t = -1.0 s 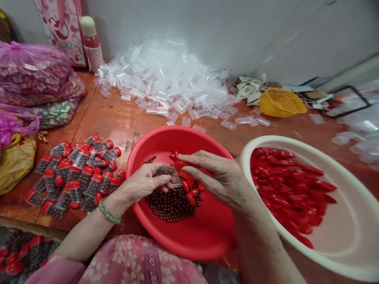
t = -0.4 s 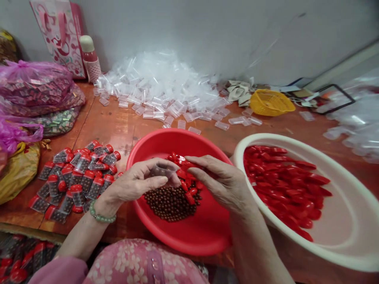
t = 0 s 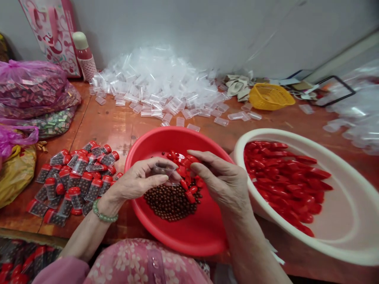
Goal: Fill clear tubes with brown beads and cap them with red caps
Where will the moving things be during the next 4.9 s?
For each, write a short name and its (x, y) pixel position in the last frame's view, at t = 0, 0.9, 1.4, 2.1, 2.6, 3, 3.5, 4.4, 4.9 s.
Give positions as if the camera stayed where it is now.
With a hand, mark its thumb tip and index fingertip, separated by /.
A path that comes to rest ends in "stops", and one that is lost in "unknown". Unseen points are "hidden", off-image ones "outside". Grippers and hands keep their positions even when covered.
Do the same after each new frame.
clear plastic tube: (164, 170) (163, 172) (159, 173) (159, 167) (158, 165) (156, 165) (157, 167) (159, 164) (155, 175)
red cap: (191, 162) (168, 160) (164, 159) (161, 154) (160, 153) (160, 153) (163, 156) (163, 151) (157, 164)
left hand: (174, 178)/(177, 170) (175, 179)/(176, 177) (164, 160)/(169, 168) (165, 155)/(169, 165) (163, 154)/(165, 167) (162, 153)/(164, 166) (159, 150)/(167, 165) (151, 148)/(172, 161) (153, 154)/(158, 167)
right hand: (190, 164)/(188, 152) (168, 162)/(162, 155) (163, 162)/(158, 153) (163, 152)/(165, 152) (163, 155)/(164, 154) (149, 172)/(159, 150) (154, 168)/(165, 151) (153, 170)/(163, 147) (146, 181)/(151, 158)

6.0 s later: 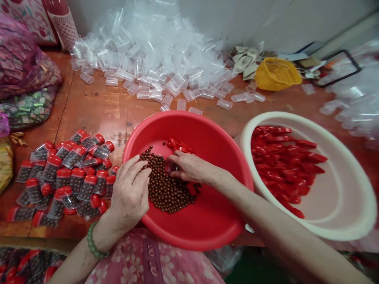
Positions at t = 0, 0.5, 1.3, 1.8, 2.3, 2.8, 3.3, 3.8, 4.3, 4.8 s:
clear plastic tube: (171, 166) (155, 151) (163, 162) (173, 174) (170, 169) (169, 177) (165, 170) (164, 171) (165, 174) (170, 176)
red cap: hidden hidden hidden hidden hidden (190, 162) (206, 167) (180, 178) (180, 178) (184, 167)
left hand: (147, 179)/(155, 170) (147, 179)/(156, 174) (156, 183)/(156, 171) (175, 184)/(180, 169) (178, 180)/(177, 176) (183, 183)/(180, 179) (184, 175)/(175, 168) (182, 180)/(176, 173) (184, 181)/(178, 171) (189, 185)/(179, 182)
right hand: (172, 173)/(170, 166) (149, 152)/(150, 146) (156, 190)/(151, 190) (185, 167)/(168, 177) (188, 175)/(190, 172) (185, 166)/(182, 159) (212, 168)/(207, 162) (180, 168)/(173, 167) (181, 183)/(174, 169) (186, 172)/(177, 160)

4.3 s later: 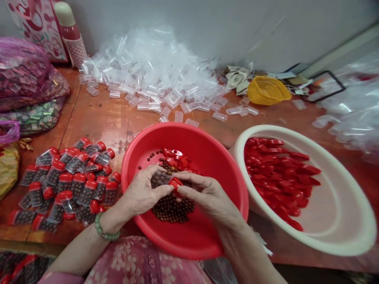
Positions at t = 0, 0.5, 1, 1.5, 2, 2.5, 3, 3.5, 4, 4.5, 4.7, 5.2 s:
clear plastic tube: (161, 180) (166, 182) (164, 179) (162, 179) (165, 180) (162, 174) (163, 175) (166, 176) (166, 176) (165, 175) (167, 177) (171, 183)
red cap: (176, 185) (178, 174) (176, 169) (168, 170) (168, 169) (165, 165) (167, 167) (172, 168) (178, 165) (173, 167) (173, 169) (175, 174)
left hand: (178, 187)/(174, 178) (183, 190)/(174, 188) (181, 188)/(175, 183) (179, 186)/(173, 188) (172, 182)/(172, 181) (178, 179)/(173, 179) (175, 179)/(171, 182) (174, 182)/(174, 182) (174, 182)/(173, 184) (173, 180)/(173, 183) (174, 182)/(176, 183) (176, 189)/(176, 190)
right hand: (177, 189)/(171, 176) (180, 178)/(172, 167) (181, 172)/(177, 161) (170, 172)/(170, 169) (170, 172)/(167, 163) (169, 165)/(171, 164) (169, 167)/(168, 162) (167, 172)/(162, 166) (175, 165)/(174, 157) (170, 170)/(165, 158) (174, 171)/(163, 160) (174, 174)/(168, 175)

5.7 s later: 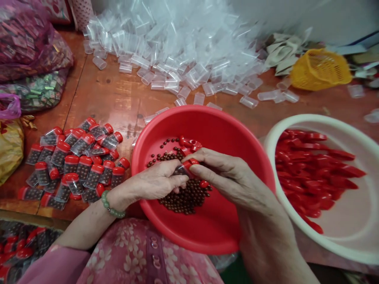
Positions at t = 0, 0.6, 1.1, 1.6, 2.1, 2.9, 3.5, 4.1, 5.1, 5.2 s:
clear plastic tube: (182, 171) (177, 167) (176, 173) (180, 175) (178, 164) (185, 167) hidden hidden (168, 171) (168, 169)
red cap: (191, 164) (181, 157) (178, 162) (181, 160) (183, 153) (193, 154) (192, 160) (186, 159) (173, 155) (173, 152)
left hand: (188, 180)/(186, 182) (194, 172)/(186, 173) (201, 179)/(185, 176) (200, 172)/(194, 177) (192, 162)/(185, 169) (194, 164)/(197, 171) (202, 175)/(207, 171) (202, 169)/(195, 179) (168, 139)/(183, 168) (163, 138)/(183, 168)
right hand: (190, 168)/(183, 174) (170, 174)/(178, 145) (172, 179)/(174, 154) (167, 180)/(175, 149) (170, 175)/(173, 146) (200, 151)/(189, 155) (200, 163)/(186, 148) (172, 173)/(182, 153) (156, 179)/(165, 146) (156, 181)/(167, 145)

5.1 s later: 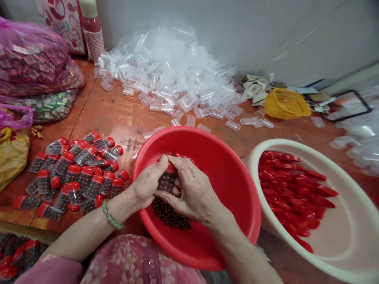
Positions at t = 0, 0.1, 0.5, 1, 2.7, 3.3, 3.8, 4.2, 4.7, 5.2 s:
clear plastic tube: (166, 181) (166, 180) (169, 182) (154, 198) hidden hidden hidden hidden hidden hidden
red cap: (171, 167) (171, 165) (173, 169) (158, 185) hidden hidden hidden hidden hidden hidden
clear plastic tube: hidden hidden hidden hidden hidden (180, 148) (181, 160) (181, 171) (182, 188) (188, 178)
clear plastic tube: hidden hidden hidden hidden hidden (161, 108) (167, 131) (174, 134) (167, 163) (160, 160)
left hand: (167, 153)/(180, 180) (162, 152)/(180, 180) (171, 156)/(180, 177) (145, 169)/(155, 181) (161, 113)/(159, 113) (168, 117)/(166, 110) (175, 141)/(172, 131) (178, 147)/(178, 134) (189, 170)/(190, 157) (201, 188)/(206, 170)
right hand: (156, 189)/(164, 159) (155, 191)/(166, 158) (161, 186)/(169, 162) (157, 197)/(157, 173) unknown

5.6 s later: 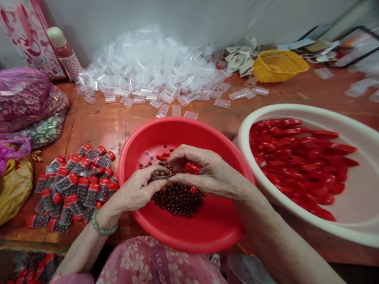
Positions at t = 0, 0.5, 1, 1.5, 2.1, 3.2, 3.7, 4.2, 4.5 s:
clear plastic tube: (159, 175) (156, 175) (154, 174) (144, 158) (144, 156) (143, 160) (146, 163) (151, 168) (153, 170)
red cap: hidden hidden hidden hidden (162, 150) (156, 156) (161, 154) (150, 158) (154, 163)
left hand: (167, 177)/(175, 171) (172, 181)/(180, 169) (172, 183)/(167, 182) (154, 160)/(154, 155) (155, 158)/(154, 155) (158, 164)/(157, 156) (161, 168)/(159, 162) (166, 174)/(161, 176) (166, 176)/(158, 181)
right hand: (167, 176)/(167, 168) (157, 180)/(155, 174) (157, 178)/(169, 177) (177, 173)/(180, 174) (160, 151)/(158, 150) (155, 160)/(152, 150) (160, 158)/(159, 148) (154, 162)/(141, 155) (156, 164)/(144, 161)

